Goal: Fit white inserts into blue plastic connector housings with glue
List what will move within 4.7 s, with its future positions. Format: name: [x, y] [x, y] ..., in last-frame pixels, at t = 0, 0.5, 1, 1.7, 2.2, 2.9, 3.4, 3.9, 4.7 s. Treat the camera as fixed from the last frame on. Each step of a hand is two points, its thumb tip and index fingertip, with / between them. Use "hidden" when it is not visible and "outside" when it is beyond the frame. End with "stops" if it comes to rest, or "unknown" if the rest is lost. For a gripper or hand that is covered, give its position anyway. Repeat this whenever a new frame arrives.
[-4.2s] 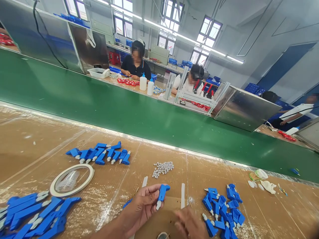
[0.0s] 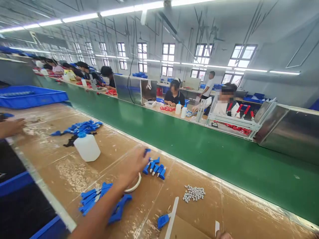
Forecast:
blue connector housing: [163, 221] [163, 221] [163, 223] [190, 225] [196, 222] [194, 223] [194, 227] [194, 231] outside
left hand: [149, 154]/[151, 155] [146, 154]/[144, 151] outside/[164, 221] [189, 229]/[190, 223] [199, 222]/[196, 218] [197, 222]/[195, 224] unknown

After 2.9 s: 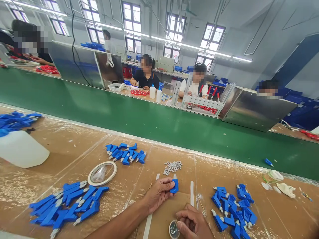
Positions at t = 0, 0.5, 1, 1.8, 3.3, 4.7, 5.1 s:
blue connector housing: [174, 185] [175, 188] [175, 190] [178, 195] [175, 197] [172, 190] [175, 193]
thin wooden glue stick: [177, 224] hidden hidden [188, 194] [191, 203] hidden hidden
right hand: [175, 222]/[173, 221] [165, 238]/[167, 231] unknown

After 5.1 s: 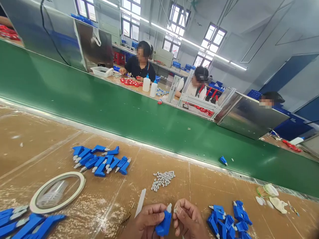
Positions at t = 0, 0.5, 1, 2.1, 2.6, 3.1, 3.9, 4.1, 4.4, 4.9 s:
blue connector housing: [164, 222] [166, 220] [166, 219] [128, 169] [124, 169] stops
blue connector housing: [223, 161] [223, 161] [223, 161] [223, 161] [223, 161] [193, 156] hidden hidden hidden hidden
left hand: [166, 212]/[169, 219] [167, 212]/[169, 216] [168, 212]/[170, 218] [132, 169]/[133, 170] [153, 192]/[158, 189] [158, 193]/[161, 190] [162, 204]/[164, 203] [162, 202]/[163, 199] [162, 205]/[162, 201] [166, 215]/[171, 210]
right hand: [177, 208]/[174, 215] [175, 212]/[171, 222] [173, 210]/[170, 220] unknown

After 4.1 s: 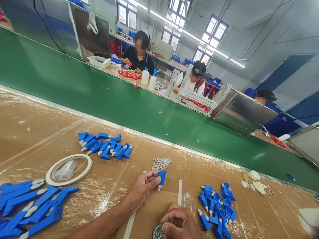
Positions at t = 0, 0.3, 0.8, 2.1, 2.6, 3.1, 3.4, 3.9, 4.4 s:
blue connector housing: [161, 178] [161, 177] [164, 183] [167, 179] [167, 179] [167, 184] [166, 187] [156, 180] [154, 180]
thin wooden glue stick: [163, 227] [161, 230] [170, 223] [173, 196] [176, 198] [163, 236] hidden hidden hidden
left hand: [162, 178]/[162, 178] [163, 179]/[162, 178] [166, 186]/[170, 185] [167, 191]/[172, 191] [166, 189]/[171, 191] [163, 191]/[166, 186] [162, 194]/[165, 189] [161, 189]/[163, 186] [159, 186]/[161, 183]
right hand: [162, 229]/[158, 226] [161, 228]/[159, 229] [179, 211]/[174, 218] [180, 198]/[176, 199] [187, 200]/[182, 204] outside/[164, 231] [175, 186]/[173, 186] [171, 168]/[167, 169] [174, 171]/[171, 173]

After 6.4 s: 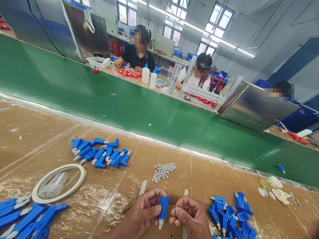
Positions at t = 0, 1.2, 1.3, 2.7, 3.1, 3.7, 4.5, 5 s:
blue connector housing: [163, 208] [166, 211] [165, 211] [60, 131] hidden hidden hidden hidden
blue connector housing: hidden hidden hidden hidden hidden hidden [178, 216] [171, 196]
left hand: [163, 206]/[166, 198] [166, 215]/[166, 207] [165, 216]/[166, 208] [79, 129]/[77, 128] [107, 137]/[107, 135] [173, 192]/[171, 186] [180, 212]/[173, 208] [172, 194]/[171, 185]
right hand: [178, 209]/[176, 209] [167, 221]/[170, 225] [167, 221]/[171, 225] unknown

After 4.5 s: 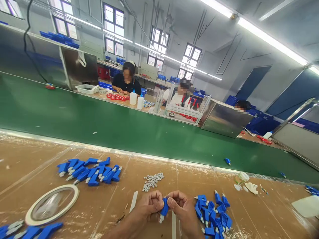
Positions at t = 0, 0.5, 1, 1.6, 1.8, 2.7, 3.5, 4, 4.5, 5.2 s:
blue connector housing: [164, 208] [158, 195] [157, 194] [162, 203] [162, 204] [163, 205] [163, 206] [162, 208] [159, 198] [162, 200]
blue connector housing: [228, 161] [228, 161] [228, 161] [228, 161] [228, 161] [228, 161] [228, 161] [228, 161] [228, 161] [194, 152]
thin wooden glue stick: hidden outside outside [169, 223] [173, 207] [169, 205] [169, 208] [173, 233] hidden hidden
left hand: [165, 200]/[161, 204] [159, 191]/[159, 186] [158, 194]/[159, 186] [163, 201]/[166, 200] [164, 201]/[166, 202] [165, 200]/[169, 204] [164, 202]/[168, 204] [163, 203]/[168, 202] [159, 198]/[164, 194] [160, 197]/[165, 195]
right hand: [169, 199]/[166, 198] outside outside [177, 210]/[173, 218] [181, 200]/[176, 206] [174, 203]/[169, 206] [177, 208]/[171, 212] [184, 226]/[179, 228] unknown

